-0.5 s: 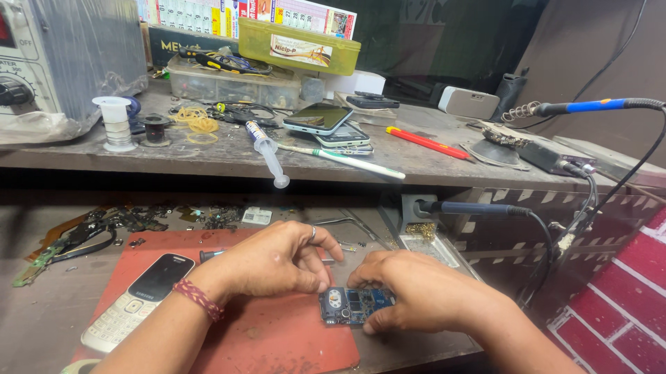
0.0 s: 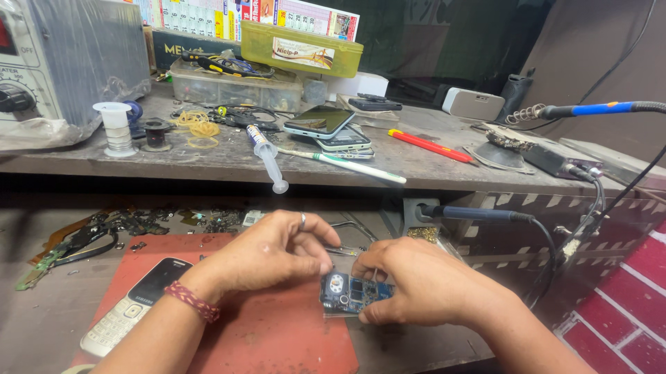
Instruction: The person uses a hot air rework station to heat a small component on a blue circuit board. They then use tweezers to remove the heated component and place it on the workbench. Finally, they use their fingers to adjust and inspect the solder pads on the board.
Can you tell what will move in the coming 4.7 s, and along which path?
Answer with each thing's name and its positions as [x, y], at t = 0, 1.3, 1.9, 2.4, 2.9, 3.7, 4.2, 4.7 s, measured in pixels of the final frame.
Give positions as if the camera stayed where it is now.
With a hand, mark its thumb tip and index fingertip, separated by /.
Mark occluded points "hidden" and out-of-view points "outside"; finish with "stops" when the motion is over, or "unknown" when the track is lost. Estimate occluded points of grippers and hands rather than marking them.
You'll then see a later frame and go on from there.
blue circuit board: [361, 296] [352, 321] [351, 321] [347, 311] [352, 312] [335, 316] [324, 314] [320, 306]
left hand: [324, 270]/[335, 248] [318, 310]/[332, 285] [314, 299]/[326, 275] [313, 286]/[322, 264] [322, 341]/[339, 275] [288, 339]/[300, 289] [279, 316]/[297, 297] [288, 308]/[308, 288]
right hand: [367, 323]/[363, 277] [367, 354]/[348, 306] [367, 357]/[346, 303] [353, 354]/[328, 295] [361, 350]/[339, 293] [339, 349]/[324, 292] [326, 347]/[318, 286] [330, 338]/[317, 286]

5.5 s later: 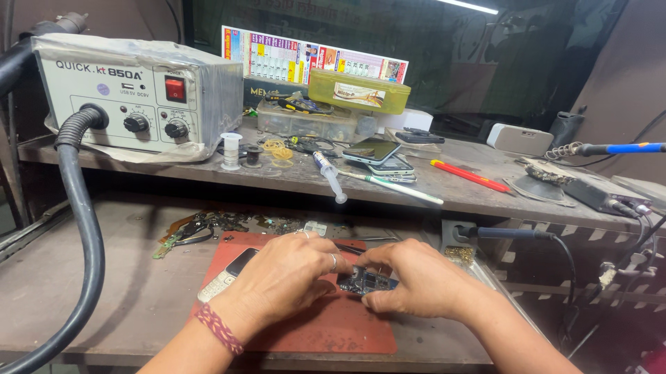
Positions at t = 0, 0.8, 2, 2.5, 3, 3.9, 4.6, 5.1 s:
blue circuit board: [371, 283] [369, 291] [361, 294] [354, 296] [350, 296] [304, 295] [289, 296] [291, 295]
white keypad mobile phone: [228, 275] [228, 275] [228, 275] [228, 275] [233, 278] [242, 282] stops
left hand: [330, 293]/[343, 272] [328, 293]/[345, 279] [317, 296]/[337, 281] [313, 297]/[331, 285] [302, 282]/[322, 266] [247, 296]/[230, 269] [254, 301]/[228, 284] [251, 303]/[226, 296]
right hand: [372, 307]/[357, 267] [369, 315]/[354, 273] [362, 318]/[348, 277] [358, 318]/[348, 285] [353, 323]/[338, 283] [288, 302]/[312, 273] [265, 288]/[301, 271] [308, 302]/[305, 267]

